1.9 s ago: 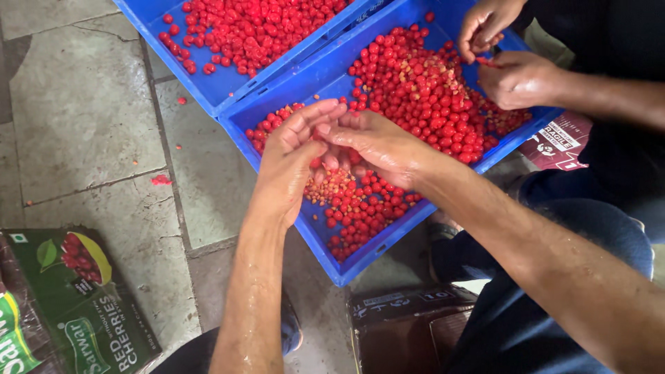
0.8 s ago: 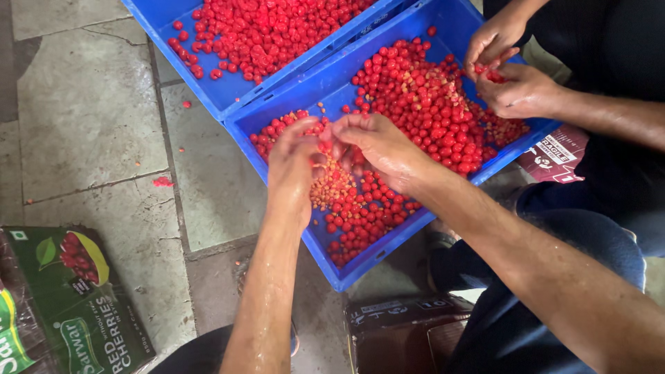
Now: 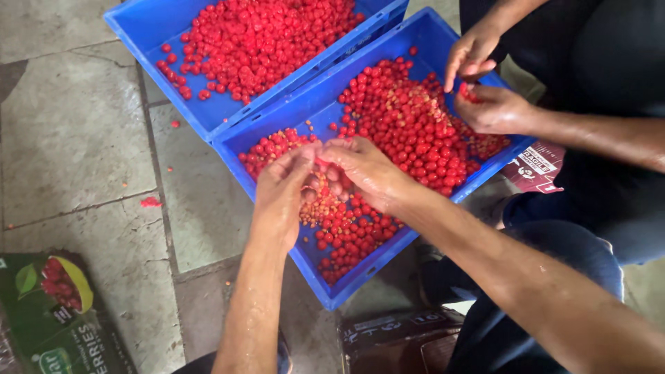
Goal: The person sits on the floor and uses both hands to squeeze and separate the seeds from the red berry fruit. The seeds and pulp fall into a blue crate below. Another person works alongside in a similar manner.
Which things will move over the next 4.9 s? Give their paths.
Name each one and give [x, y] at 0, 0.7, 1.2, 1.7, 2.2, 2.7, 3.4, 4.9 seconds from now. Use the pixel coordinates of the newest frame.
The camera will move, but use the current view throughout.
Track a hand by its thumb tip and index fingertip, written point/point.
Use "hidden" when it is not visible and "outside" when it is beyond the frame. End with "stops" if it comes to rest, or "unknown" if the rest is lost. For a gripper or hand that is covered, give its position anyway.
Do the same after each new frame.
handful of red cherries: [329, 169] [330, 167] [335, 180] [333, 174] [348, 147] hidden hidden hidden
handful of red cherries: hidden hidden hidden hidden hidden hidden [382, 196] [313, 186]
left hand: [310, 154]/[321, 149] [314, 157]/[323, 152] [325, 174]/[324, 128] [315, 162]/[326, 160] [313, 171]/[316, 168] [320, 170]/[315, 165] [330, 170]/[334, 170] [309, 156]/[312, 153]
right hand: [319, 149]/[324, 168] [321, 141]/[325, 166] [316, 155]/[320, 172] [327, 156]/[327, 170] [338, 119]/[336, 127] [338, 186]/[343, 170] [358, 172]/[361, 191] [324, 146]/[325, 170]

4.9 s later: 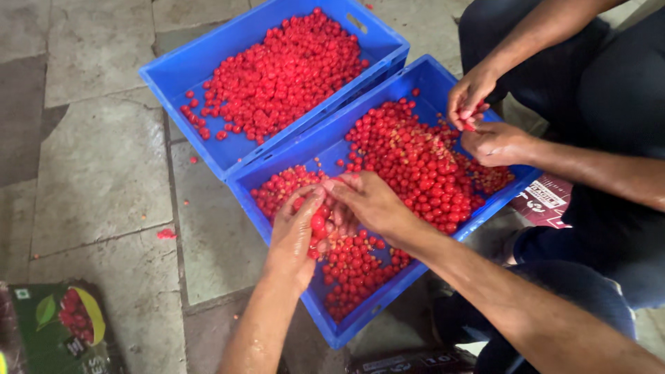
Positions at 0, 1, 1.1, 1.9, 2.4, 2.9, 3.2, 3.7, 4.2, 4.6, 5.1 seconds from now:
handful of red cherries: [319, 221] [320, 230] [321, 229] [312, 221] [320, 223] [314, 219] [303, 214] [326, 209] [321, 211] [309, 209] [327, 213]
left hand: [315, 192]/[318, 190] [321, 198]/[322, 193] [322, 197]/[323, 193] [304, 187]/[317, 185] [319, 193]/[324, 188] [302, 190]/[322, 178] [291, 179]/[306, 175] [320, 186]/[322, 186] [313, 182]/[315, 178] [294, 175]/[316, 174] [320, 185]/[324, 183]
right hand: [329, 184]/[331, 206] [327, 184]/[334, 211] [330, 184]/[335, 210] [330, 192]/[327, 195] [327, 185]/[337, 206] [326, 186]/[326, 199] [327, 173]/[333, 195] [331, 176]/[332, 201] [332, 178]/[331, 186] [326, 173]/[329, 190] [332, 178]/[332, 198]

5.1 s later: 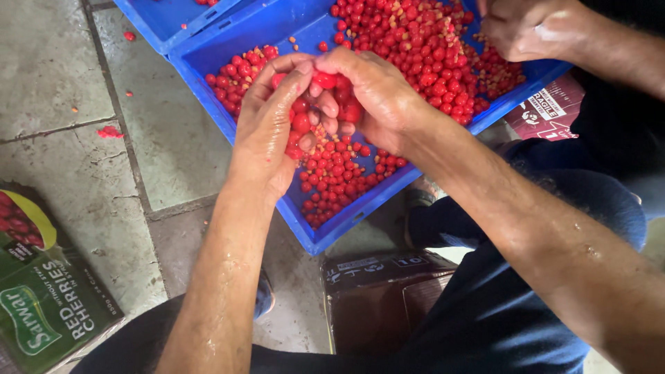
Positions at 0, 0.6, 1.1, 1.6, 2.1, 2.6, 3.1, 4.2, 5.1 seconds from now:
handful of red cherries: [310, 108] [301, 107] [308, 106] [294, 102] [308, 105] [313, 105] [299, 118] [306, 120] [318, 107]
left hand: [302, 68]/[307, 67] [284, 60]/[293, 46] [299, 63]/[306, 64] [258, 60]/[286, 53] [299, 58]/[309, 55] [301, 71]/[308, 66] [292, 70]/[308, 53] [293, 65]/[318, 47] [272, 73]/[294, 58]
right hand: [318, 59]/[317, 89] [305, 59]/[308, 76] [313, 65]/[315, 88] [320, 29]/[331, 60] [312, 59]/[322, 78] [321, 53]/[321, 81] [309, 70]/[315, 94] [314, 70]/[317, 87] [333, 36]/[344, 72]

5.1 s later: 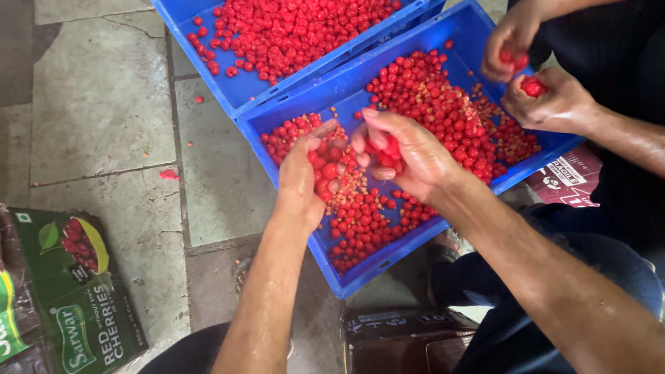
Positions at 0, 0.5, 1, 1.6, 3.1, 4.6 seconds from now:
left hand: [315, 135]/[334, 123] [339, 130]/[345, 129] [348, 130]/[352, 134] [314, 134]/[333, 124] [320, 133]/[339, 125] [343, 133]/[348, 134]
right hand: [368, 111]/[376, 138] [353, 133]/[356, 148] [363, 123]/[357, 161] [374, 118]/[361, 132] [357, 125]/[350, 131] [359, 129]/[360, 149]

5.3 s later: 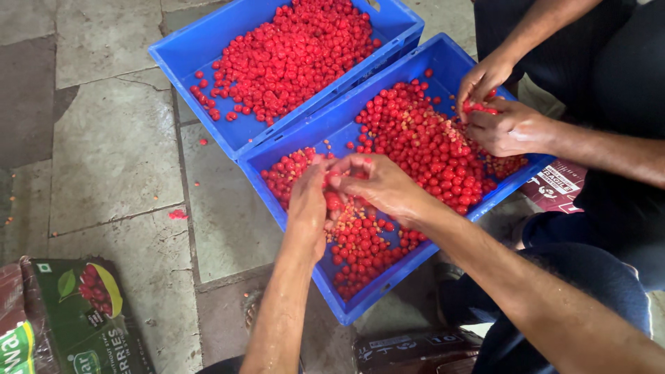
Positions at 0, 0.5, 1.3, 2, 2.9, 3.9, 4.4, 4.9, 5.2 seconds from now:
handful of red cherries: [338, 193] [347, 186] [344, 188] [356, 186] [354, 188] [361, 192] [358, 191] [364, 187] [365, 188]
left hand: [319, 161]/[339, 167] [322, 167]/[330, 166] [321, 172]/[317, 158] [336, 165]/[343, 169] [334, 166]/[331, 156] [338, 170]/[349, 164] [321, 162]/[338, 162] [337, 166]/[347, 164] [329, 176]/[337, 164]
right hand: [333, 180]/[333, 183] [342, 163]/[338, 176] [337, 168]/[341, 181] [346, 156]/[348, 180] [345, 163]/[346, 181] [345, 169]/[344, 182] [338, 176]/[330, 181] [349, 161]/[350, 174] [353, 159]/[348, 170]

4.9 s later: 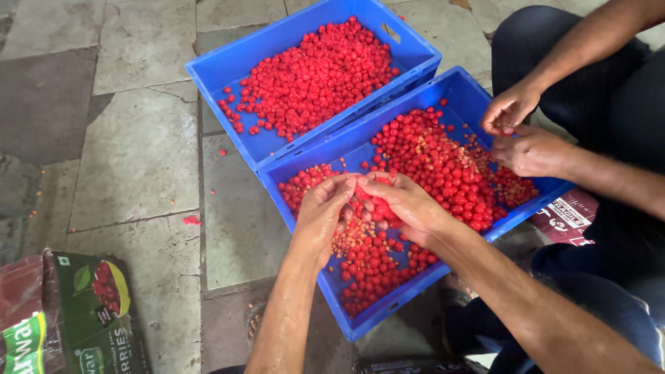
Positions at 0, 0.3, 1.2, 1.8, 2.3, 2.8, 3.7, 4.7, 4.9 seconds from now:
handful of red cherries: [376, 205] [377, 206] [377, 205] [384, 198] [378, 202] [390, 194] [383, 207] hidden hidden
left hand: [352, 183]/[361, 182] [343, 192]/[351, 181] [354, 188]/[357, 188] [331, 184]/[344, 179] [353, 182]/[362, 182] [338, 197]/[339, 191] [361, 187]/[366, 191] [353, 199]/[348, 190] [361, 201]/[354, 193]
right hand: [364, 178]/[364, 192] [368, 177]/[362, 187] [363, 179]/[362, 194] [367, 166]/[366, 182] [362, 180]/[358, 194] [378, 167]/[368, 173] [368, 184]/[366, 196] [337, 87]/[360, 54] [369, 203]/[374, 188]

